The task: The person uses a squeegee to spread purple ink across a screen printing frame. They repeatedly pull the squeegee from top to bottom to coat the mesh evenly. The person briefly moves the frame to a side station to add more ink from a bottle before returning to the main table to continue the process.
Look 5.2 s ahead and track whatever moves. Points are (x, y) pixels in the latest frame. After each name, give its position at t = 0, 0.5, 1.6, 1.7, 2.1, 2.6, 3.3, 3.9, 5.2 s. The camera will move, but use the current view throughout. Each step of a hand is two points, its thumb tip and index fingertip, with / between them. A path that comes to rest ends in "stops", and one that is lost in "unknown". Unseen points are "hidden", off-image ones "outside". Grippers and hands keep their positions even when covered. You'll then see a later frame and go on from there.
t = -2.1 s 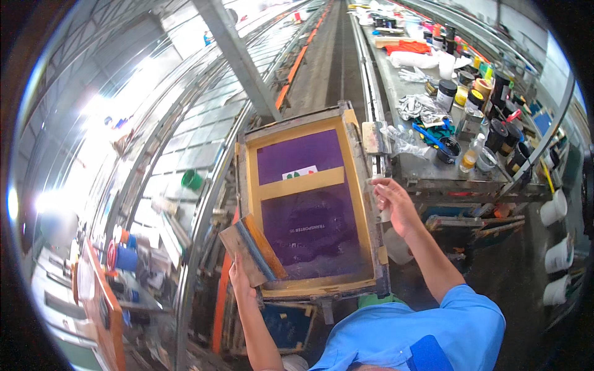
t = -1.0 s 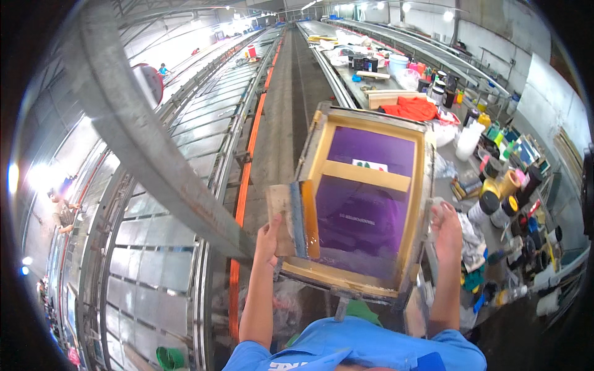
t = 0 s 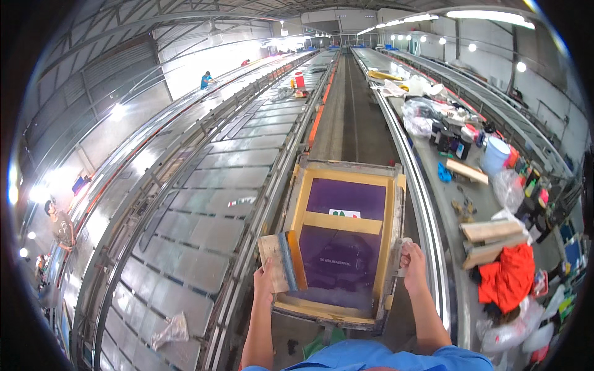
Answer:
screen printing frame with purple mesh: (341, 241) (362, 166) (347, 108) (348, 105) (345, 92) (343, 83) (341, 78) (343, 73) (352, 65)
wooden squeegee with orange blade: (282, 262) (316, 175) (324, 117) (325, 113) (329, 102) (330, 89) (330, 85) (331, 78) (342, 68)
left hand: (269, 258)/(275, 263) (309, 170)/(311, 177) (320, 114)/(321, 119) (322, 110)/(323, 115) (326, 99)/(327, 104) (326, 87)/(328, 91) (328, 83)/(329, 87) (329, 76)/(329, 79) (340, 66)/(340, 69)
right hand: (408, 242)/(406, 247) (407, 179)/(406, 183) (371, 108)/(371, 109) (370, 105)/(370, 106) (366, 91)/(365, 92) (361, 82)/(361, 83) (353, 75)/(353, 76) (353, 72)/(353, 73) (359, 64)/(359, 65)

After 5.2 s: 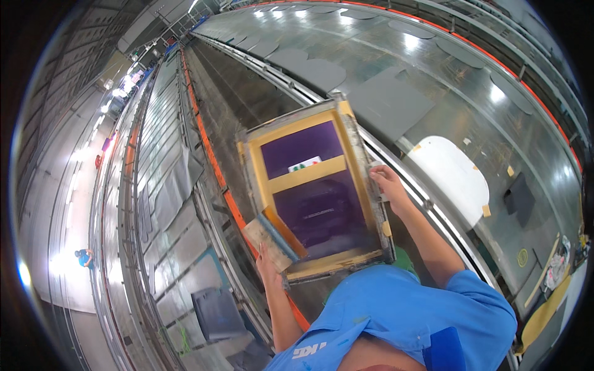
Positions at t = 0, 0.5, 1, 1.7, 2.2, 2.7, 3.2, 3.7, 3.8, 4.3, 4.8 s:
screen printing frame with purple mesh: (314, 190) (352, 97) (404, 94) (397, 105) (397, 100) (396, 96) stops
wooden squeegee with orange blade: (275, 239) (304, 117) (363, 85) (352, 86) (387, 104) (358, 92) (388, 107) (370, 116) (363, 108) (388, 106) (353, 82)
left hand: (261, 244)/(267, 242) (293, 113)/(299, 119) (354, 77)/(361, 87) (349, 89)/(349, 87) (384, 109)/(383, 107) (355, 95)/(353, 93) (377, 108)/(385, 104) (359, 108)/(373, 111) (353, 99)/(363, 102) (383, 114)/(384, 112) (348, 90)/(349, 86)
right hand: (372, 174)/(370, 173) (408, 101)/(410, 97) (454, 115)/(455, 118) (437, 119)/(441, 121) (434, 116)/(438, 117) stops

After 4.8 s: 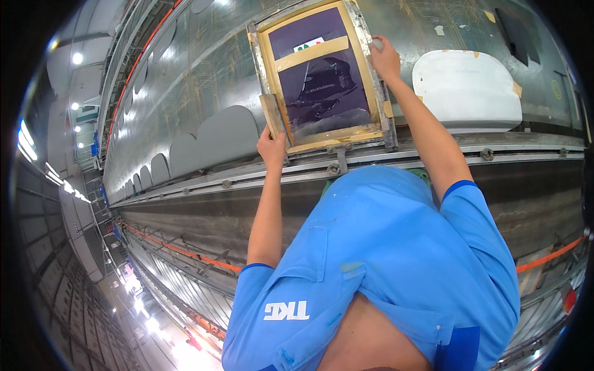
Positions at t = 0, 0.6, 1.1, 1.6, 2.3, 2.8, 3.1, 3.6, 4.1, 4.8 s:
screen printing frame with purple mesh: (317, 70) (318, 70) (320, 73) (328, 86) (323, 81) (325, 76) (326, 74) (334, 76) (242, 104) (237, 107)
wooden squeegee with orange blade: (273, 117) (325, 108) (320, 133) (318, 75) (324, 123) (330, 121) (322, 69) (340, 127) (246, 149) (234, 113)
left hand: (283, 131)/(275, 123) (328, 120)/(325, 115) (307, 152)/(310, 132) (302, 90)/(310, 78) (312, 133)/(323, 117) (315, 128)/(326, 114) (310, 79)/(317, 65) (332, 145)/(338, 125) (242, 164)/(243, 147) (227, 123)/(230, 112)
right hand: (371, 46)/(373, 38) (373, 45)/(374, 37) (377, 41)/(377, 39) (383, 46)/(382, 44) (384, 48)/(383, 45) (383, 44)/(384, 43) (387, 45)/(388, 43) (389, 34)/(390, 32) (279, 72)/(282, 70) (272, 80)/(275, 78)

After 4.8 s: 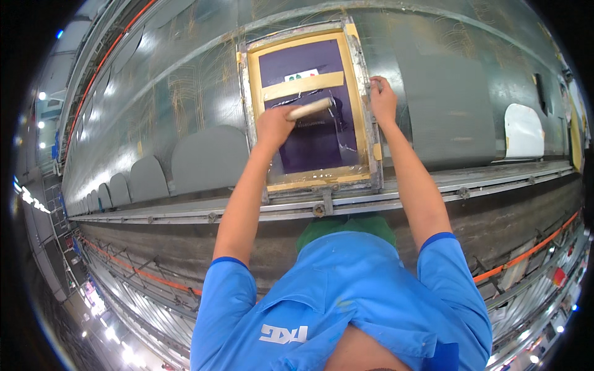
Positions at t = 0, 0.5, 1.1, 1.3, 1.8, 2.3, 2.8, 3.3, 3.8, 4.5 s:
screen printing frame with purple mesh: (306, 103) (308, 103) (311, 101) (310, 101) (312, 102) (237, 114) (215, 127) (216, 126) (219, 126) (220, 122)
wooden squeegee with orange blade: (304, 110) (314, 172) (312, 136) (313, 136) (322, 153) (247, 170) (216, 179) (217, 164) (213, 134) (218, 120)
left hand: (292, 122)/(297, 107) (301, 185)/(313, 170) (298, 141)/(309, 132) (298, 145)/(310, 134) (310, 163)/(321, 148) (240, 182)/(243, 166) (209, 185)/(215, 174) (208, 170)/(214, 160) (202, 141)/(208, 131) (207, 130)/(214, 119)
right hand: (374, 82)/(373, 80) (374, 80)/(374, 80) (376, 82)/(375, 80) (377, 80)/(376, 80) (380, 78)/(379, 76) (295, 80)/(297, 77) (261, 97)/(264, 94) (263, 96)/(267, 94) (267, 97)/(271, 94) (269, 96)/(272, 93)

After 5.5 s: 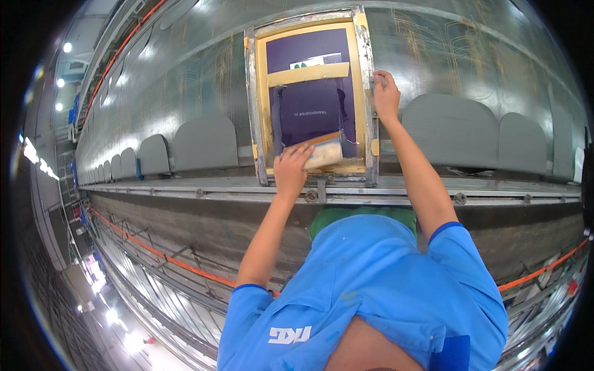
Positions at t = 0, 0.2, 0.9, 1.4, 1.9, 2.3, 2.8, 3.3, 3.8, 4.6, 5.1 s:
screen printing frame with purple mesh: (310, 93) (308, 96) (311, 95) (315, 94) (318, 92) (322, 92) (216, 111) (224, 111) (223, 111) (224, 109) (229, 108)
wooden squeegee with orange blade: (314, 152) (306, 169) (311, 153) (313, 98) (316, 99) (322, 147) (220, 155) (217, 150) (220, 151) (219, 141) (226, 141)
left hand: (303, 166)/(311, 148) (295, 177)/(306, 163) (296, 164)/(307, 151) (298, 105)/(308, 93) (299, 108)/(309, 97) (311, 158)/(322, 141) (217, 168)/(219, 151) (210, 158)/(216, 146) (213, 158)/(219, 148) (211, 145)/(218, 136) (217, 148)/(225, 136)
right hand: (378, 76)/(377, 75) (372, 78)/(372, 77) (376, 78)/(376, 76) (380, 78)/(381, 76) (383, 78)/(383, 76) (389, 68)/(390, 65) (263, 86)/(267, 84) (266, 88)/(270, 85) (265, 88)/(269, 85) (267, 87)/(271, 86) (273, 84)/(277, 82)

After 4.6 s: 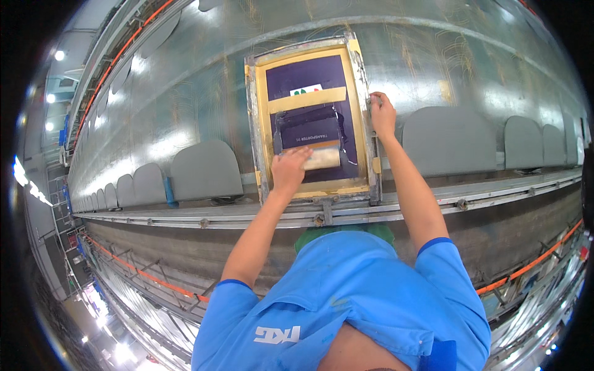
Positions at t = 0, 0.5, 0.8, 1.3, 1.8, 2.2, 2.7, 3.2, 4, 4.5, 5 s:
screen printing frame with purple mesh: (311, 118) (312, 117) (313, 116) (211, 140) (222, 136) (222, 136) (223, 136) (220, 136) (211, 139) (167, 153) (170, 153)
wooden squeegee with orange blade: (312, 156) (317, 157) (320, 176) (219, 184) (218, 153) (222, 176) (219, 138) (216, 139) (216, 187) (173, 195) (166, 156)
left hand: (299, 161)/(310, 150) (304, 164)/(315, 151) (309, 189)/(317, 170) (214, 194)/(217, 180) (208, 160)/(215, 150) (214, 183)/(220, 172) (207, 144)/(216, 136) (206, 144)/(212, 136) (211, 196)/(211, 186) (170, 202)/(170, 192) (160, 161)/(163, 154)
right hand: (373, 97)/(373, 96) (376, 95)/(375, 93) (376, 85)/(376, 82) (254, 114)/(257, 111) (266, 111)/(270, 109) (267, 110)/(270, 109) (269, 110)/(272, 108) (266, 109)/(270, 107) (246, 109)/(250, 105) (189, 133)/(194, 129) (192, 132)/(197, 129)

